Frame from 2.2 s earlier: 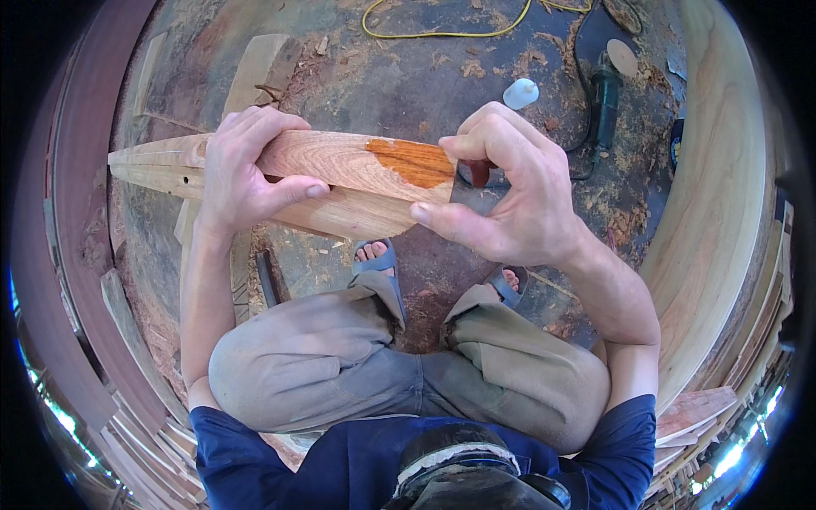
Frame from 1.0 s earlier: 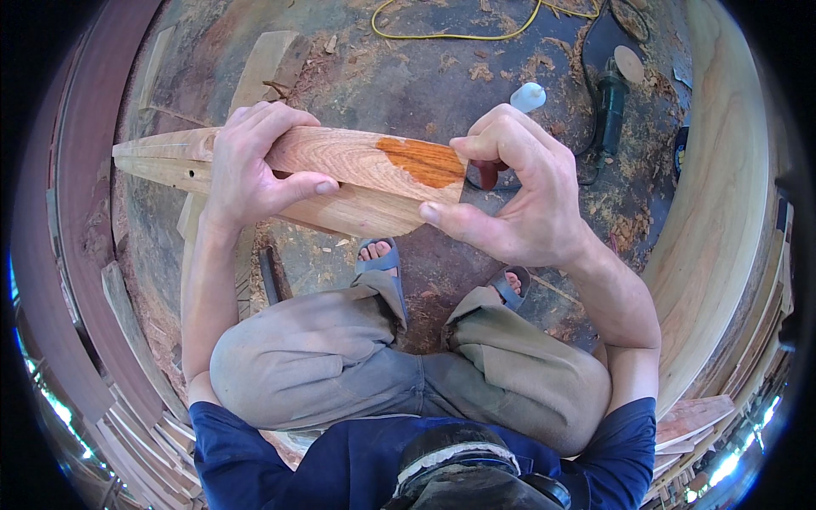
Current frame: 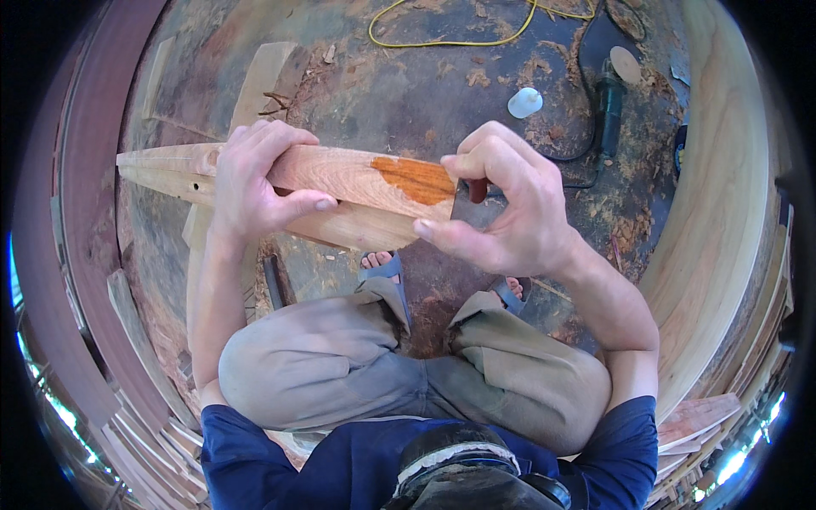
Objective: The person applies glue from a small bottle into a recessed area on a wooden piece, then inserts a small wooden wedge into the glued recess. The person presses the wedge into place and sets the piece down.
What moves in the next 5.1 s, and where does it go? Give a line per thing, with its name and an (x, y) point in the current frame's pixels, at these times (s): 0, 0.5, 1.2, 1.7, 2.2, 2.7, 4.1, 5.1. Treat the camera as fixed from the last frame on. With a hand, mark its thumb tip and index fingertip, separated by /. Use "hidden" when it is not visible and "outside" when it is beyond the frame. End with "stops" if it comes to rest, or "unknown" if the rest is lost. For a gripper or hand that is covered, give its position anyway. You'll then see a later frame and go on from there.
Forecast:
long notched wooden piece: (302, 189) (330, 189) (357, 175) (357, 173) (346, 174) (344, 176) (337, 167) (335, 167)
left hand: (337, 206)/(306, 144) (394, 216)/(361, 163) (368, 215)/(331, 151) (367, 216)/(329, 151) (371, 215)/(334, 155) (372, 218)/(334, 154) (437, 221)/(455, 178) (445, 221)/(456, 178)
right hand: (430, 225)/(458, 178) (463, 232)/(483, 199) (447, 230)/(466, 185) (447, 231)/(469, 191) (446, 232)/(467, 188) (448, 232)/(470, 187) (452, 234)/(474, 189) (457, 235)/(487, 191)

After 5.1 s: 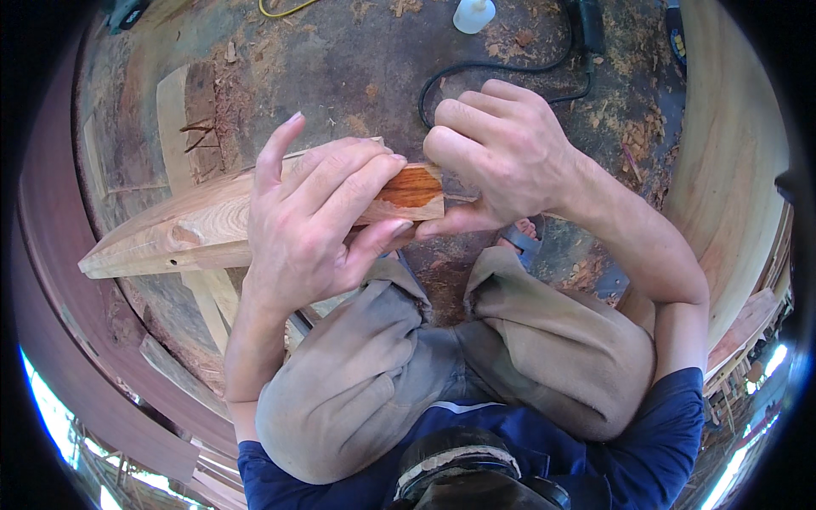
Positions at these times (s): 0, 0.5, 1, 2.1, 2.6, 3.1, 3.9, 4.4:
left hand: (403, 219)/(397, 161) (403, 216)/(398, 161) (398, 215)/(398, 154) (397, 213)/(393, 132) (398, 212)/(381, 121) (401, 212)/(376, 113) (403, 213)/(343, 98) (401, 213)/(399, 151)

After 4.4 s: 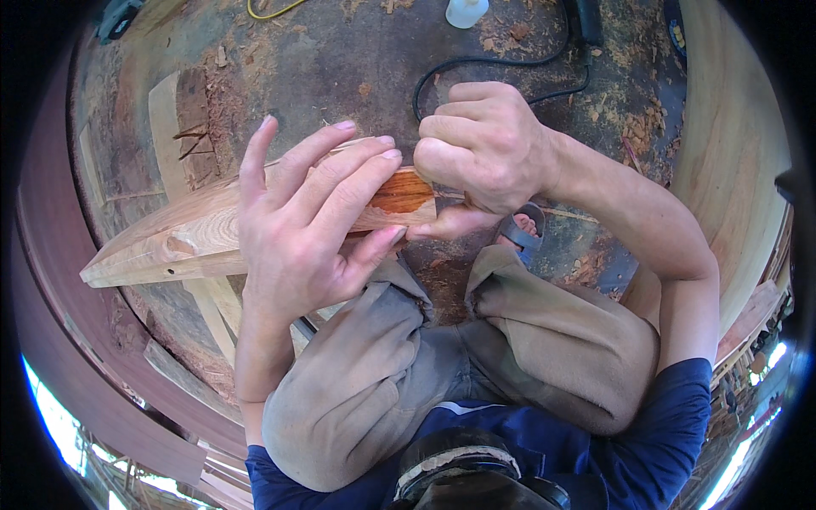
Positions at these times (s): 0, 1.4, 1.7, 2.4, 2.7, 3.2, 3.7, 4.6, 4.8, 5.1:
long notched wooden piece: (236, 226) (238, 225) (238, 225) (231, 226) (229, 227) (229, 230) (229, 229) (223, 220) (238, 212) (266, 190)
left hand: (394, 218)/(390, 155) (402, 216)/(394, 157) (403, 216)/(394, 158) (407, 217)/(331, 111) (406, 220)/(312, 112) (409, 224)/(325, 120) (408, 219)/(354, 138) (396, 228)/(402, 170) (400, 231)/(397, 175) (388, 232)/(372, 181)
right hand: (415, 225)/(436, 166) (418, 224)/(443, 163) (418, 224)/(443, 163) (421, 224)/(445, 163) (422, 223)/(449, 163) (422, 222)/(453, 165) (421, 223)/(449, 164) (424, 239)/(451, 173) (437, 255)/(453, 176) (459, 117)/(478, 109)

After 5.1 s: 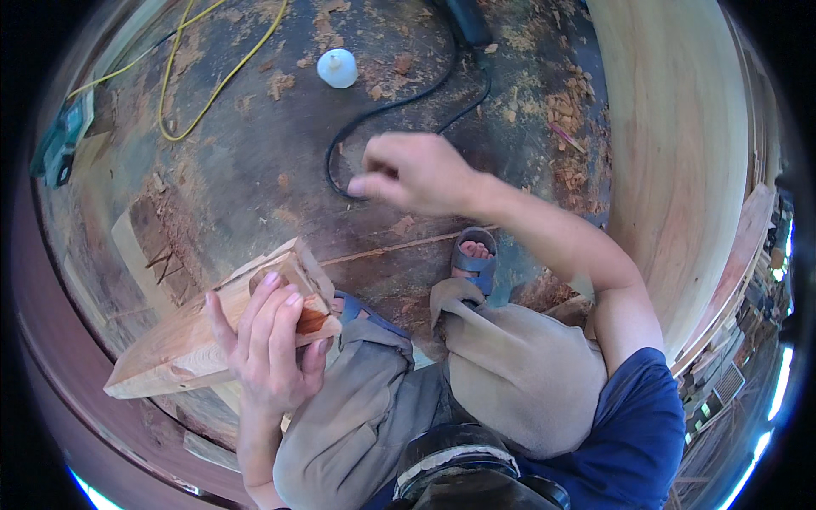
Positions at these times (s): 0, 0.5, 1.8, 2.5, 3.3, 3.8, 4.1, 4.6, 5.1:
long notched wooden piece: (217, 331) (222, 323) (208, 334) (207, 336) (209, 334) (205, 325) stops
small white glue bottle: (337, 69) (337, 69) (305, 276) (309, 286) (308, 269) (307, 272) (322, 221) (321, 151) (325, 135)
left hand: (319, 331)/(292, 295) (310, 340)/(283, 300) (352, 359)/(327, 330) (350, 361)/(326, 331) (352, 347)/(333, 319) (344, 349)/(332, 325) (341, 359)/(331, 334) (331, 366)/(331, 342) (328, 354)/(329, 334)
right hand: (357, 193)/(378, 172) (345, 110)/(370, 49) (350, 284)/(303, 259) (346, 300)/(300, 266) (344, 290)/(302, 257) (345, 292)/(303, 252) (339, 252)/(320, 198) (335, 174)/(333, 136) (334, 166)/(329, 122)

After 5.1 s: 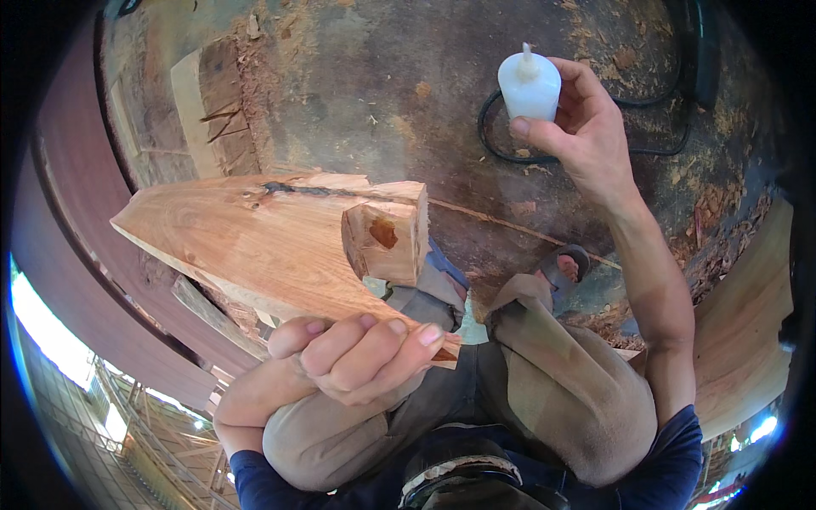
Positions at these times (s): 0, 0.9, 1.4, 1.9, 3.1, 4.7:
long notched wooden piece: (268, 246) (265, 242) (263, 241) (264, 236) (291, 238) (295, 316)
small white glue bottle: (529, 87) (519, 114) (471, 234) (460, 233) (523, 91) (523, 56)
left hand: (418, 345)/(439, 337) (428, 339)/(444, 327) (432, 341)/(443, 325) (426, 344)/(441, 326) (375, 330)/(353, 269) (265, 336)/(193, 240)
right hand: (517, 126)/(529, 69) (509, 154)/(519, 87) (475, 265)/(471, 205) (467, 271)/(463, 218) (490, 120)/(503, 63) (520, 253)/(532, 249)

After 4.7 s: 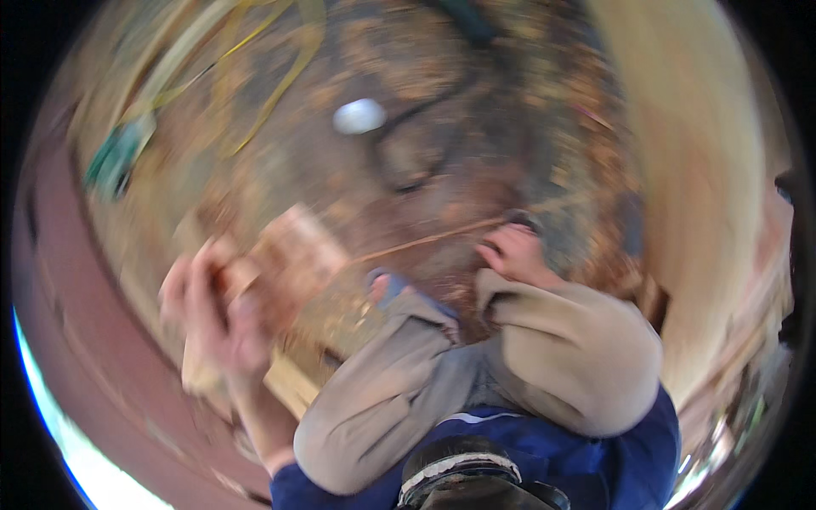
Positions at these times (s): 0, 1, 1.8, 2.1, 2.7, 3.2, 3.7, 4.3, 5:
pink pen: (591, 114) (591, 114) (591, 114) (591, 114) (591, 114) (589, 113) (547, 174) stops
left hand: (242, 294)/(204, 250) (258, 310)/(209, 262) (254, 301)/(208, 254) (249, 300)/(207, 253) (221, 306)/(186, 259) (216, 304)/(183, 257) (211, 308)/(176, 259) (233, 314)/(195, 264) (234, 317)/(197, 269)
right hand: (478, 250)/(485, 240) (390, 304)/(391, 296) (406, 330)/(387, 318) (401, 328)/(386, 314) (514, 157)/(516, 144) (596, 135)/(603, 122) (598, 166)/(605, 155) (593, 143)/(600, 129) (508, 20)/(509, 1)

